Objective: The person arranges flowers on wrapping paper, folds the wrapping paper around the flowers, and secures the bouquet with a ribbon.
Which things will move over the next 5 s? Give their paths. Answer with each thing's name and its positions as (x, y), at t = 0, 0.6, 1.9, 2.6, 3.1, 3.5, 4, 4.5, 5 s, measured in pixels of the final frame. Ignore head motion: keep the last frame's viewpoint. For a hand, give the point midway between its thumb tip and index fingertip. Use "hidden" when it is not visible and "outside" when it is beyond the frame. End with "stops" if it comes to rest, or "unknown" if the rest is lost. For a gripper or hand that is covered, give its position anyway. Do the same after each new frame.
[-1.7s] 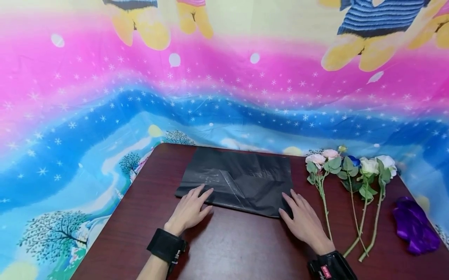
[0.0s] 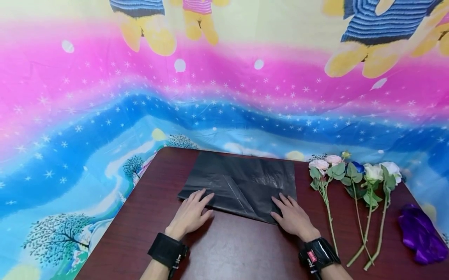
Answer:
black wrapping paper sheet: (241, 186) (240, 189) (243, 205) (243, 206) stops
right hand: (273, 206) (274, 210) (278, 231) (279, 233) (287, 214) (287, 213) (287, 216) (288, 219) (287, 220)

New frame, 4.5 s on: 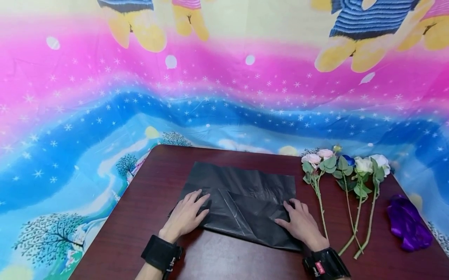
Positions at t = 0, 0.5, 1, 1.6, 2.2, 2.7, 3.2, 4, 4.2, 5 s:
black wrapping paper sheet: (239, 204) (238, 204) (238, 203) (238, 199) (238, 201) (239, 206) (238, 213) (237, 216) stops
left hand: (209, 204) (208, 204) (207, 202) (207, 194) (208, 196) (205, 203) (203, 212) (206, 219) (208, 223) (207, 232)
right hand: (281, 212) (280, 214) (279, 215) (282, 209) (285, 222) (285, 237) (285, 257) (287, 274) (286, 274) (279, 279)

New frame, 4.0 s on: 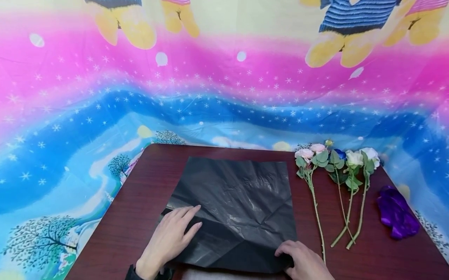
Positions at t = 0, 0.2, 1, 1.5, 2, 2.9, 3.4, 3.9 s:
left hand: (201, 216) (203, 220) (202, 229) (202, 233) (202, 235) (203, 230) (202, 229) (201, 236)
right hand: (282, 267) (281, 267) (275, 272) (275, 271) (276, 271) (273, 250) (266, 230) (258, 219)

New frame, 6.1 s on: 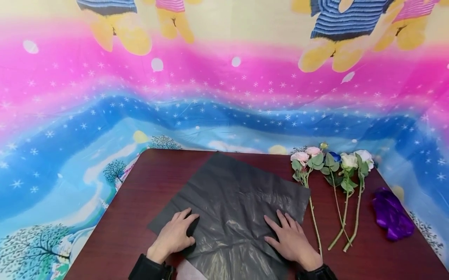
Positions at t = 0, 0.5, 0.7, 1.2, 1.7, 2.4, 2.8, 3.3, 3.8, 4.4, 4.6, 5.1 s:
left hand: (196, 227) (197, 218) (196, 216) (193, 213) (193, 211) (188, 210) (194, 210) (197, 208) (199, 204) (208, 208) (210, 211) (213, 214)
right hand: (265, 229) (267, 235) (268, 235) (265, 237) (262, 243) (264, 240) (274, 230) (288, 220) (302, 218) (311, 220) (313, 219) (317, 215)

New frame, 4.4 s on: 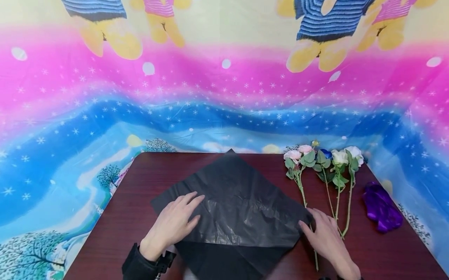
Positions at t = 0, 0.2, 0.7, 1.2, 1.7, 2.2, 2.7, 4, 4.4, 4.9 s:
pink rose stem: (302, 191) (302, 191) (302, 191) (302, 191) (302, 191) (302, 191) (301, 190) (313, 188) (310, 182) (286, 172)
left hand: (202, 208) (205, 211) (207, 214) (208, 213) (211, 218) (211, 221) (210, 224) (208, 230) (207, 228) (204, 228)
right hand: (304, 216) (306, 215) (310, 211) (311, 209) (308, 208) (307, 214) (307, 213) (312, 200) (308, 193) (285, 184)

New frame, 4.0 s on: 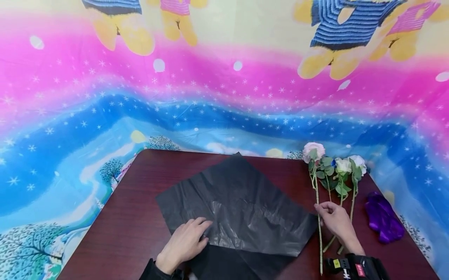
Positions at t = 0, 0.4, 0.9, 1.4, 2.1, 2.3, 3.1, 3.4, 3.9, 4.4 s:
pink rose stem: (317, 194) (316, 188) (292, 177) (273, 174) (251, 174) (244, 175) (236, 183) (235, 184) (237, 188) (237, 190)
left hand: (211, 233) (209, 230) (207, 230) (203, 224) (195, 224) (193, 225) (192, 225) (193, 225) (194, 227) (196, 229)
right hand: (316, 206) (313, 199) (291, 189) (271, 187) (248, 186) (243, 186) (236, 193) (235, 195) (237, 199) (237, 202)

